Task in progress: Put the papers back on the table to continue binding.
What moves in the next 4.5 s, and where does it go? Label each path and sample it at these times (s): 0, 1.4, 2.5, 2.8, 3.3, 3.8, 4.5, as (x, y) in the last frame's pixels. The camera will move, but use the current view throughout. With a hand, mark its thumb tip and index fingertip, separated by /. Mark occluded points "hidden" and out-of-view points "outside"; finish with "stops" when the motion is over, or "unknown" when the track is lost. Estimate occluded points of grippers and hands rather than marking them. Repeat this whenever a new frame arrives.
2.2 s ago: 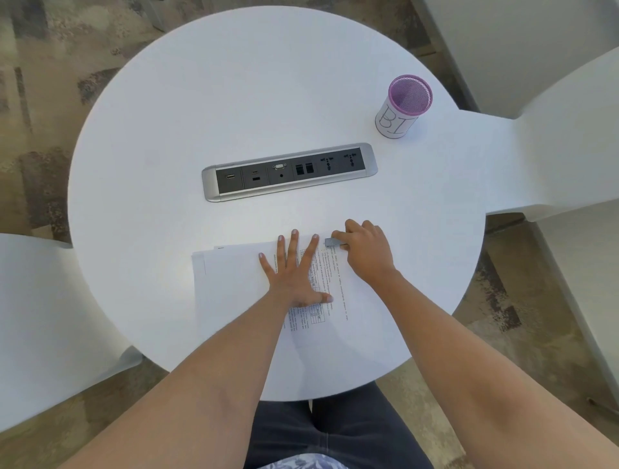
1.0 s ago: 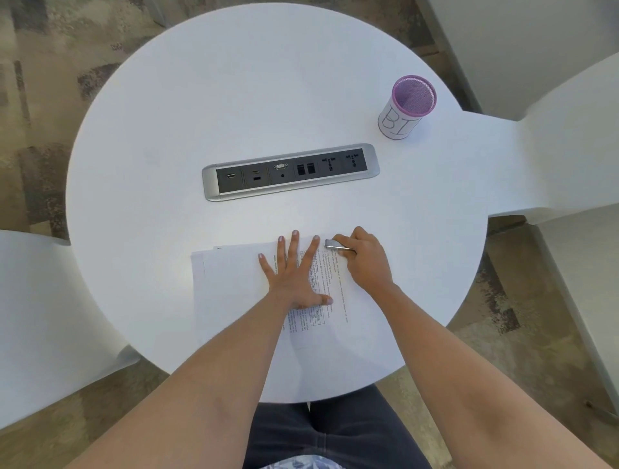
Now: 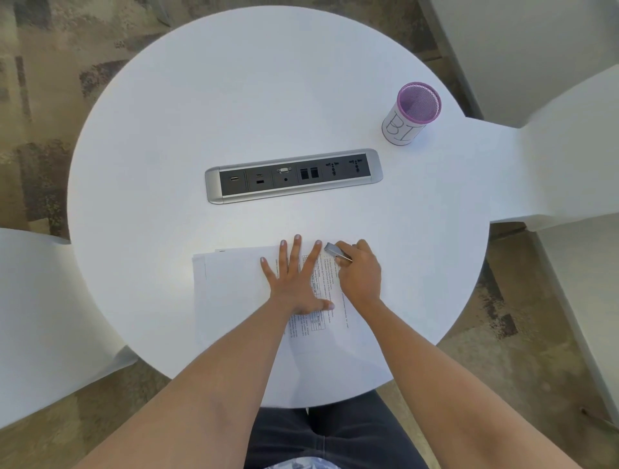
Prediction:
printed white paper sheets: (282, 313) (282, 313) (282, 313) (282, 313) (282, 313) (283, 314) (269, 308)
small silver and red stapler: (339, 253) (341, 251) (328, 255) (326, 253) (324, 255) (380, 248) (368, 294)
left hand: (337, 308)/(317, 240) (335, 308)/(316, 241) (336, 309)/(319, 237) (336, 309)/(318, 236) (336, 310)/(318, 238) (335, 310)/(317, 240) (292, 327)/(326, 266)
right hand: (349, 262)/(334, 251) (351, 252)/(336, 246) (342, 282)/(335, 259) (346, 275)/(333, 250) (347, 258)/(331, 255) (375, 245)/(380, 235) (362, 294)/(367, 287)

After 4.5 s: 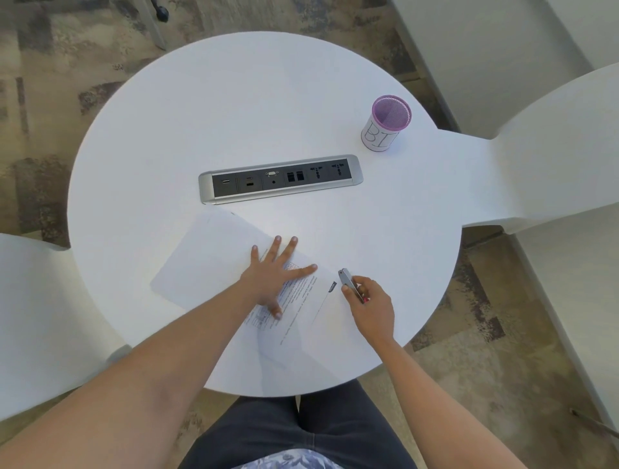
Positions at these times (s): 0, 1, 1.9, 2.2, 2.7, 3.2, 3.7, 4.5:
printed white paper sheets: (259, 302) (253, 305) (287, 283) stops
small silver and red stapler: (351, 285) (329, 297) (351, 306) (348, 302) (346, 303) (347, 303) (335, 309) (343, 305)
left hand: (281, 319)/(312, 261) (299, 315)/(307, 271) (324, 327)/(328, 275) (337, 328)/(330, 275) (336, 327)/(332, 272) (339, 332)/(335, 271) stops
right hand: (346, 285)/(350, 279) (332, 300)/(326, 280) (360, 310)/(351, 301) (363, 307)/(346, 296) (370, 309)/(348, 297) (371, 309)/(348, 299) (355, 305)/(339, 303) (360, 310)/(346, 300)

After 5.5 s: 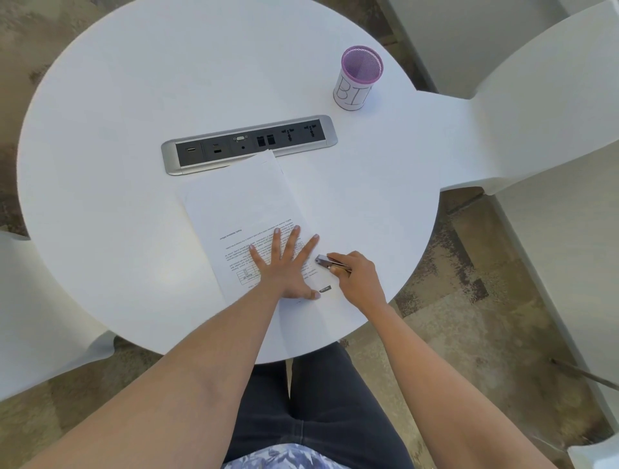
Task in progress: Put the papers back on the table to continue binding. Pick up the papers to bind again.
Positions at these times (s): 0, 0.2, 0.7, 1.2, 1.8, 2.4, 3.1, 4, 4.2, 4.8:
printed white paper sheets: (262, 247) (262, 247) (262, 247) (262, 247) (266, 247) (265, 263) (296, 256) (277, 262) (342, 258) (292, 218)
small silver and red stapler: (332, 264) (330, 264) (330, 264) (328, 238) (347, 268) (355, 266) (363, 212) (412, 142) (429, 131) (403, 140)
left hand: (321, 297)/(314, 235) (321, 296)/(314, 235) (322, 297)/(314, 234) (322, 296)/(311, 234) (288, 274)/(326, 238) (289, 276)/(318, 233) (318, 218)/(310, 216) (394, 97)/(341, 68) (321, 8)/(391, 87) (278, 34)/(331, 75)
right hand: (335, 264)/(329, 253) (336, 264)/(328, 253) (329, 264)/(325, 257) (329, 234)/(325, 233) (344, 264)/(340, 259) (355, 264)/(352, 258) (361, 206)/(351, 206) (360, 134)/(397, 77) (374, 115)/(387, 99) (352, 130)/(367, 69)

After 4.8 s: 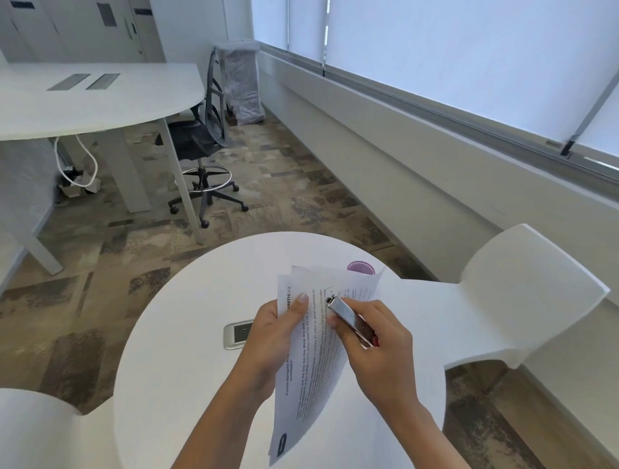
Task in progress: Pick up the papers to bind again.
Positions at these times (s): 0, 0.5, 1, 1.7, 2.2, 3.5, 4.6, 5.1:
printed white paper sheets: (312, 353) (312, 360) (322, 367) (322, 377) (315, 380) (284, 369) (281, 379) (284, 374)
small silver and red stapler: (352, 321) (357, 322) (362, 329) (366, 338) (351, 337) (313, 325) (306, 331) (316, 335)
left hand: (308, 293)/(326, 299) (320, 298)/(327, 298) (322, 296)/(337, 306) (318, 300)/(333, 306) (307, 305)/(322, 311) (284, 303)/(288, 303) (282, 319)/(289, 325) (275, 319)/(290, 316)
right hand: (334, 318)/(335, 300) (336, 319)/(344, 315) (344, 329)/(349, 322) (350, 337)/(350, 323) (336, 334)/(340, 348) (301, 323)/(308, 343) (294, 326)/(297, 348) (280, 341)/(304, 327)

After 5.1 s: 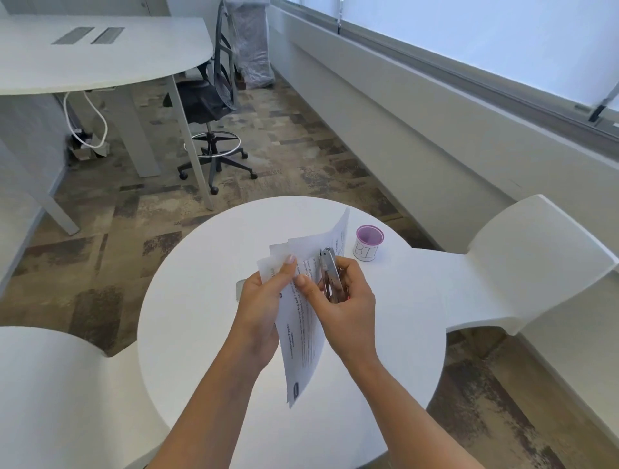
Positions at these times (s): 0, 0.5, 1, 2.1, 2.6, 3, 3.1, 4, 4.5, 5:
printed white paper sheets: (300, 311) (317, 367) (310, 340) (300, 307) (309, 321) (305, 320) (306, 321) (304, 327) (296, 313) (291, 303)
small silver and red stapler: (332, 275) (327, 294) (332, 287) (328, 287) (328, 288) (328, 293) (329, 294) (318, 291) (324, 288) (325, 289)
left hand: (293, 259)/(306, 259) (308, 276)/(321, 293) (300, 300)/(310, 303) (296, 269)/(302, 270) (298, 269)/(302, 269) (299, 273)/(305, 274) (301, 273)/(305, 274) (299, 272)/(302, 273) (303, 269)/(305, 268) (297, 267)/(299, 268)
right hand: (298, 277)/(320, 268) (297, 312)/(315, 300) (309, 300)/(321, 278) (321, 292)/(320, 282) (326, 291)/(322, 282) (324, 295)/(322, 281) (320, 296)/(324, 279) (324, 294)/(316, 281) (312, 289)/(313, 274) (317, 287)/(315, 280)

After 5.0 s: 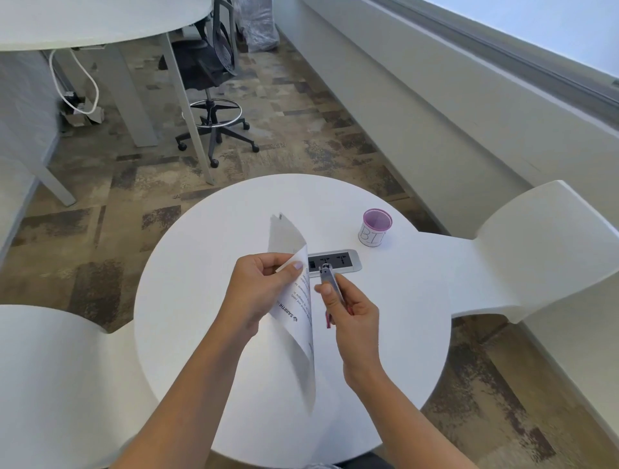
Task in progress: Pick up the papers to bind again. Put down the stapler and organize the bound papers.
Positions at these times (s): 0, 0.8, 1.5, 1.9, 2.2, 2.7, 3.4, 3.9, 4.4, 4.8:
printed white paper sheets: (294, 302) (277, 310) (281, 317) (299, 319) (295, 317) (297, 321) (302, 298) (315, 258) (323, 250) (330, 256)
small silver and red stapler: (332, 290) (346, 338) (346, 352) stops
left hand: (301, 262)/(303, 263) (273, 277)/(275, 276) (272, 283)/(275, 282) (280, 278)/(284, 279) (285, 274)/(287, 278) (285, 270)/(291, 272) (286, 254)/(291, 256) (301, 220)/(305, 224) (310, 215)/(312, 221) (318, 223)/(321, 229)
right hand: (322, 285)/(320, 277) (347, 326)/(346, 335) (334, 322)/(339, 315) (298, 273)/(298, 282) (296, 277)/(296, 284) (291, 274)/(299, 287) (332, 247)/(330, 249) (394, 221)/(389, 227) (394, 211)/(390, 214) (386, 204)/(384, 206)

